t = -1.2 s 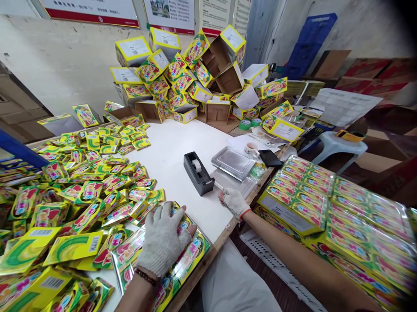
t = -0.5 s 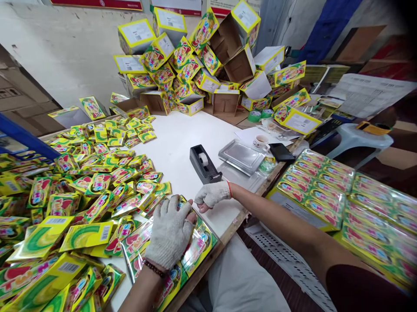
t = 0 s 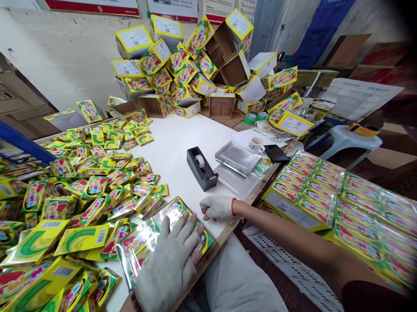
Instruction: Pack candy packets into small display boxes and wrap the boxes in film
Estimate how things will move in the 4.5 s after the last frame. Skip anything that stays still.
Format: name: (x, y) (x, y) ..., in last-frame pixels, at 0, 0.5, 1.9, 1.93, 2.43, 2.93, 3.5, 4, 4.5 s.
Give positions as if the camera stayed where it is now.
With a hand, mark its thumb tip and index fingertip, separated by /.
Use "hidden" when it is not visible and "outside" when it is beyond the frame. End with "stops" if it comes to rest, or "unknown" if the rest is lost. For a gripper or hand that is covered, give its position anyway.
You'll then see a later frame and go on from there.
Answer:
film-wrapped candy display box: (166, 245) (165, 235) (165, 229) (164, 229) (165, 225) (175, 228) (175, 225) (180, 225) (180, 225)
left hand: (193, 247)/(202, 226) (171, 273)/(183, 252) (184, 272)/(183, 248) (184, 269)/(183, 248) (175, 251)/(172, 249) (154, 278)/(144, 257) (160, 274)/(163, 276) (159, 271)/(163, 270) (156, 272)/(163, 266)

